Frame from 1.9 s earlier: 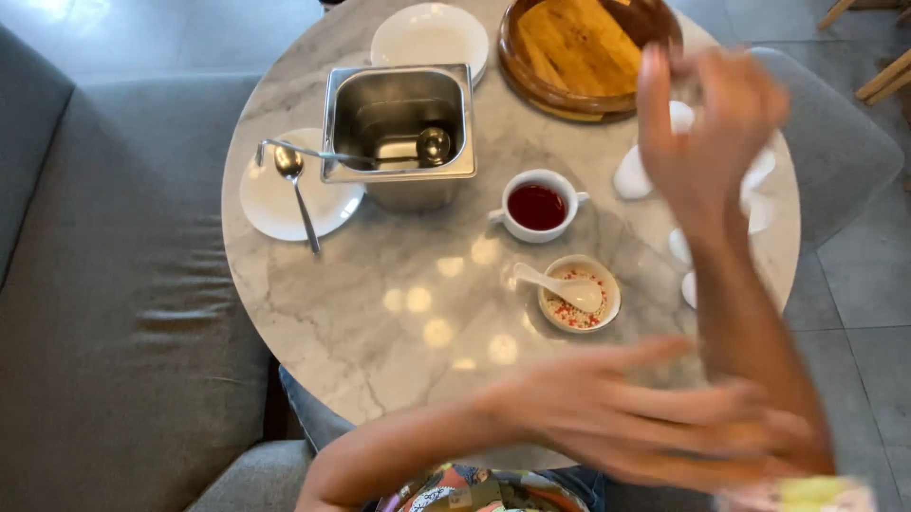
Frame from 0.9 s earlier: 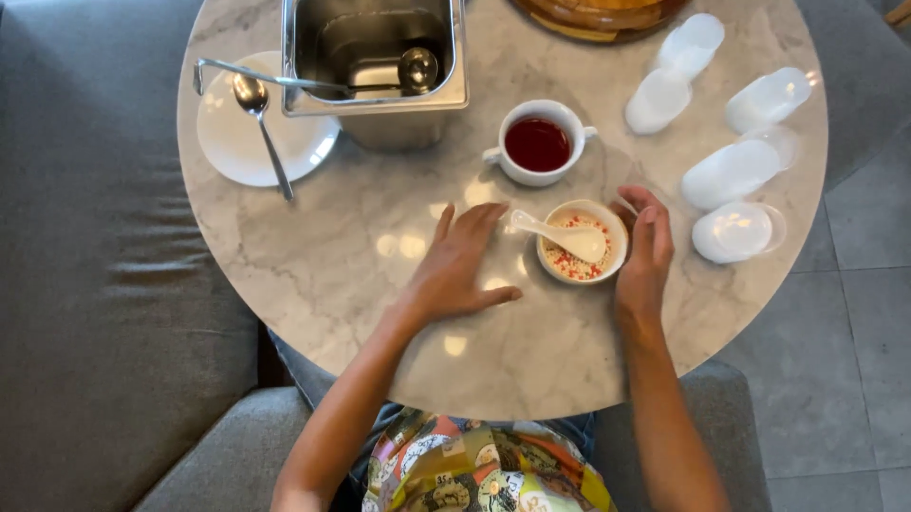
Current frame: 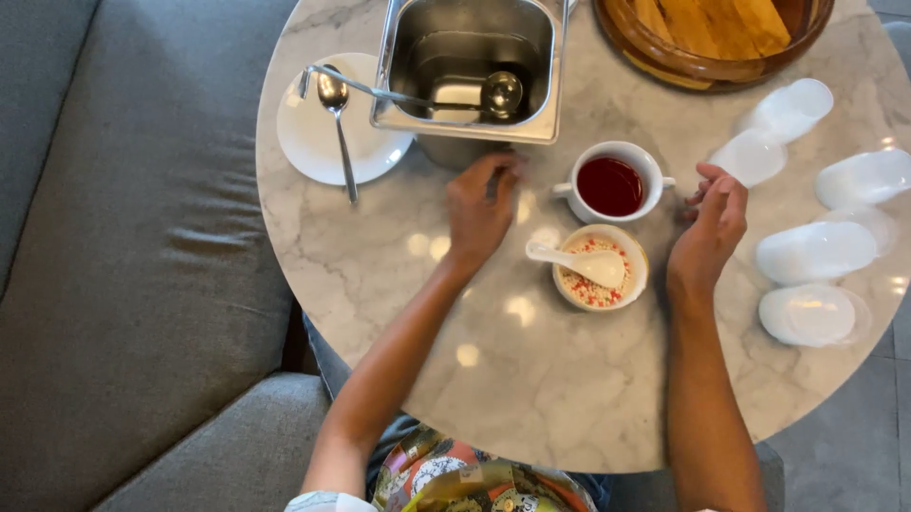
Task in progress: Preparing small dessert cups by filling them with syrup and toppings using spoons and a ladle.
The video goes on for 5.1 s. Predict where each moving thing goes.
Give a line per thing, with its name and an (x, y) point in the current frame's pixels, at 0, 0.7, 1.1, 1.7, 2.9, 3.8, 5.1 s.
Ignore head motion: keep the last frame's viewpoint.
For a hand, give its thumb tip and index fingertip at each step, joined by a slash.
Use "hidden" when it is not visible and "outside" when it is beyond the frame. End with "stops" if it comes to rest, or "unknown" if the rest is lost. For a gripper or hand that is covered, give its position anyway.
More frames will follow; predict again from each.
white two-handled cup of red syrup: (613, 185) (595, 183) stops
left hand: (522, 171)/(524, 165) (546, 196)/(547, 181) (546, 194)/(543, 180) (546, 196)/(544, 177) (512, 196)/(522, 191) (516, 201)/(521, 197) (504, 204)/(515, 198)
right hand: (729, 185)/(700, 171) (662, 184)/(658, 176) (670, 184)/(657, 179) (541, 279)/(545, 245) (712, 169)/(739, 151) (772, 91)/(811, 85) (811, 78)/(810, 41)

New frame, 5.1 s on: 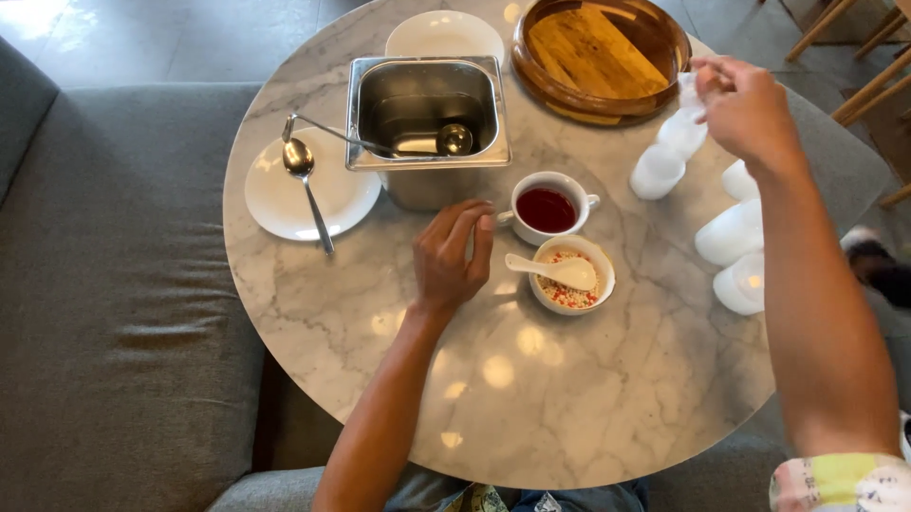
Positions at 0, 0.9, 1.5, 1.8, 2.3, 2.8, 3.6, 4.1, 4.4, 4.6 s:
clear plastic cup with hinged lid: (692, 91) (552, 241) (564, 243) (569, 251) (574, 265) (569, 271) (574, 276) (590, 288) stops
left hand: (486, 219)/(493, 215) (553, 266)/(529, 206) (565, 269)/(541, 213) (572, 283)/(538, 225) (573, 306)/(554, 230) (565, 281)/(557, 223) (563, 285)/(553, 245) (578, 288)/(573, 268) (578, 286)/(581, 275) (574, 283)/(580, 274)
right hand: (699, 96)/(690, 72) (635, 259)/(631, 204) (631, 297)/(614, 231) (577, 316)/(572, 247) (571, 279)/(577, 247) (570, 298)/(587, 253) (621, 272)/(624, 269) (637, 272)/(624, 277) (632, 263)/(624, 277) (634, 265)/(624, 284)

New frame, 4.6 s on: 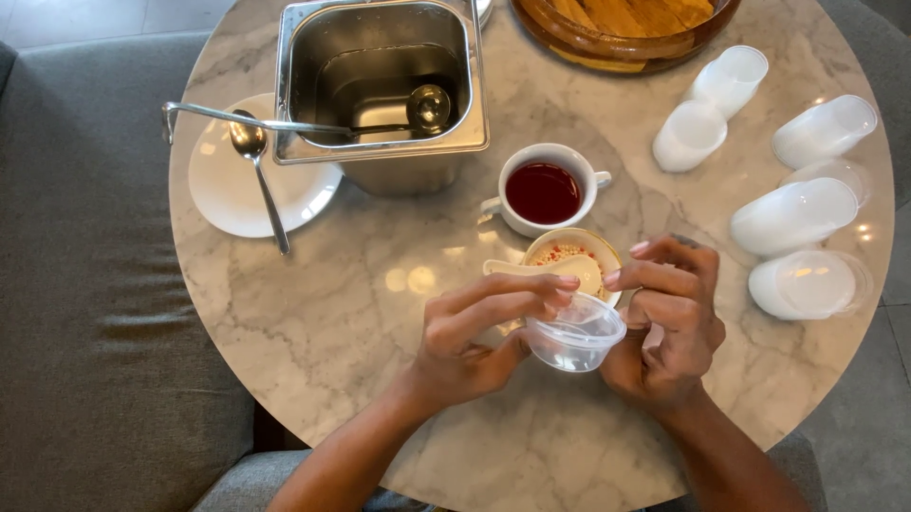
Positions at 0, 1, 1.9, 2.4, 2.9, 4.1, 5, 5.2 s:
clear plastic cup with hinged lid: (574, 333) (572, 316) (550, 280) (516, 259) (461, 242) (484, 233) (479, 235) (473, 233)
white ceramic soup spoon: (555, 270) (555, 270) (555, 270) (555, 270) hidden (623, 244) (623, 246) (603, 260)
left hand: (552, 323)/(556, 318) (550, 322)/(555, 291) (551, 323)/(533, 221) (524, 304)/(505, 225) (488, 269)/(444, 179) (506, 258)/(468, 189) (501, 255)/(463, 189) (498, 257)/(458, 193)
right hand: (636, 294)/(621, 317) (632, 288)/(618, 297) (586, 310)/(586, 288) (651, 237)/(644, 232) (499, 310)/(509, 254) (654, 221)/(641, 219) (672, 195)/(647, 224) (639, 207)/(619, 237)

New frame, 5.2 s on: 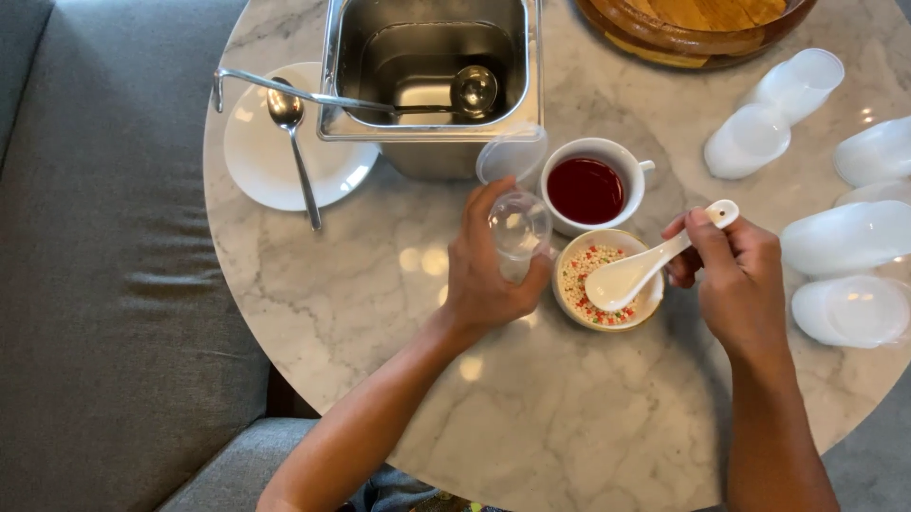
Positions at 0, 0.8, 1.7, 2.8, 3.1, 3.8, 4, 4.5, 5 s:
clear plastic cup with hinged lid: (518, 225) (521, 224) (490, 230) (228, 280) (230, 287) (322, 315) (453, 280) (470, 228) (473, 236)
white ceramic soup spoon: (648, 265) (631, 261) (629, 257) (624, 265) stops
long metal spoon: (296, 146) (296, 146) (296, 146) (279, 146) (281, 156) (693, 269) (782, 167) (693, 128) (660, 142)
left hand: (540, 251)/(507, 182) (544, 242)/(513, 173) (534, 240)/(476, 175) (265, 255)/(186, 266) (265, 259)/(175, 278) (363, 290)/(267, 302) (488, 290)/(449, 244) (506, 241)/(460, 191) (506, 250)/(464, 200)
right hand: (696, 212)/(669, 242) (687, 194)/(650, 223) (724, 197)/(711, 183) (302, 186)/(333, 187) (307, 183)/(335, 195) (758, 290)/(757, 294) outside/(861, 193) (801, 46)/(739, 107) (728, 68)/(693, 124)

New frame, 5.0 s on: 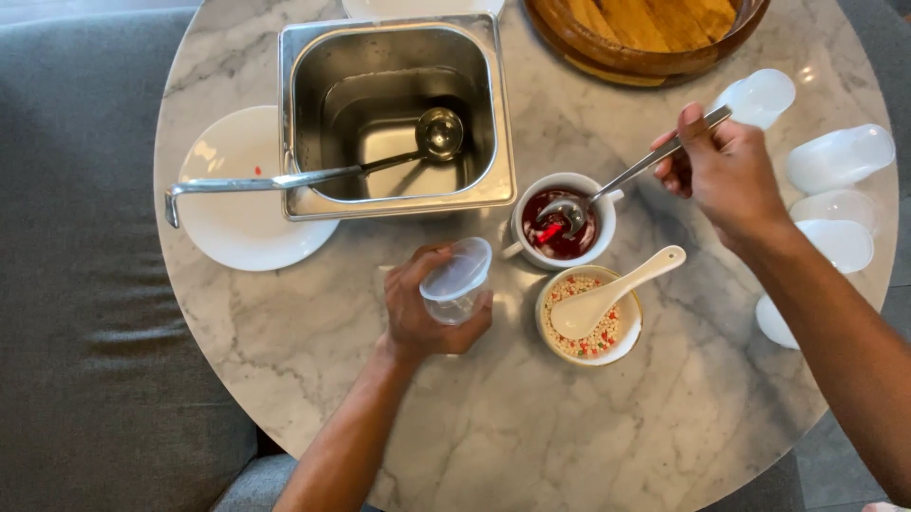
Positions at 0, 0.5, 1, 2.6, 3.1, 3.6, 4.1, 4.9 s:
clear plastic cup with hinged lid: (455, 286) (447, 279) (455, 282) (475, 286) (474, 288) (478, 288) stops
long metal spoon: (629, 174) (671, 162) (751, 85) hidden hidden outside (742, 159) (622, 197)
left hand: (490, 294)/(444, 254) (481, 288)/(431, 246) (472, 295)/(443, 249) (483, 298)/(478, 254) (487, 299)/(481, 252) (487, 298)/(484, 251) (492, 301)/(494, 246) (491, 303)/(495, 243)
right hand: (689, 101)/(658, 150) (762, 84)/(717, 137) outside/(823, 52) unknown

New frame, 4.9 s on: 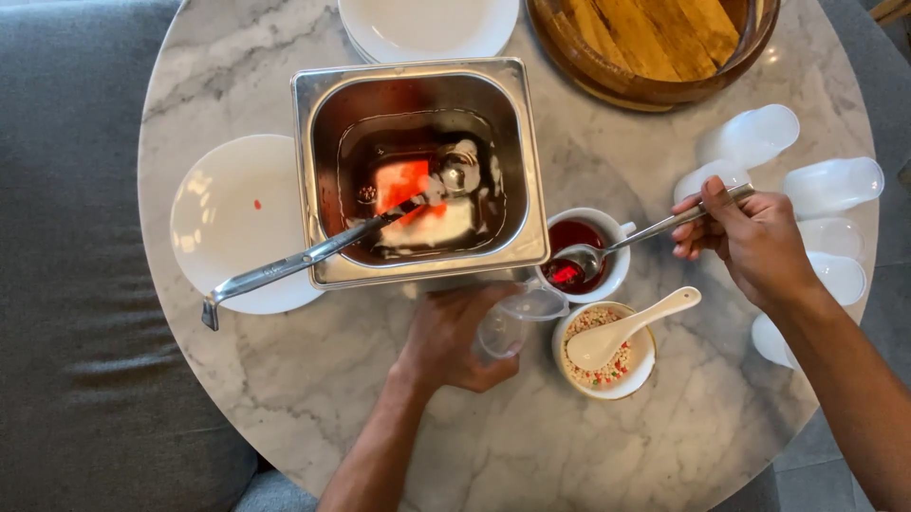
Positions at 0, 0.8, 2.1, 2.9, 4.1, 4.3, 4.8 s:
long metal spoon: (641, 236) (727, 117) (649, 113) (649, 222) (599, 131) (564, 169) (521, 187)
right hand: (710, 179)/(677, 213) (890, 50)/(826, 65) (816, 44)/(746, 68) (726, 166)/(687, 199) (741, 79)/(668, 105) (639, 174)/(620, 196) (560, 171)/(549, 193)

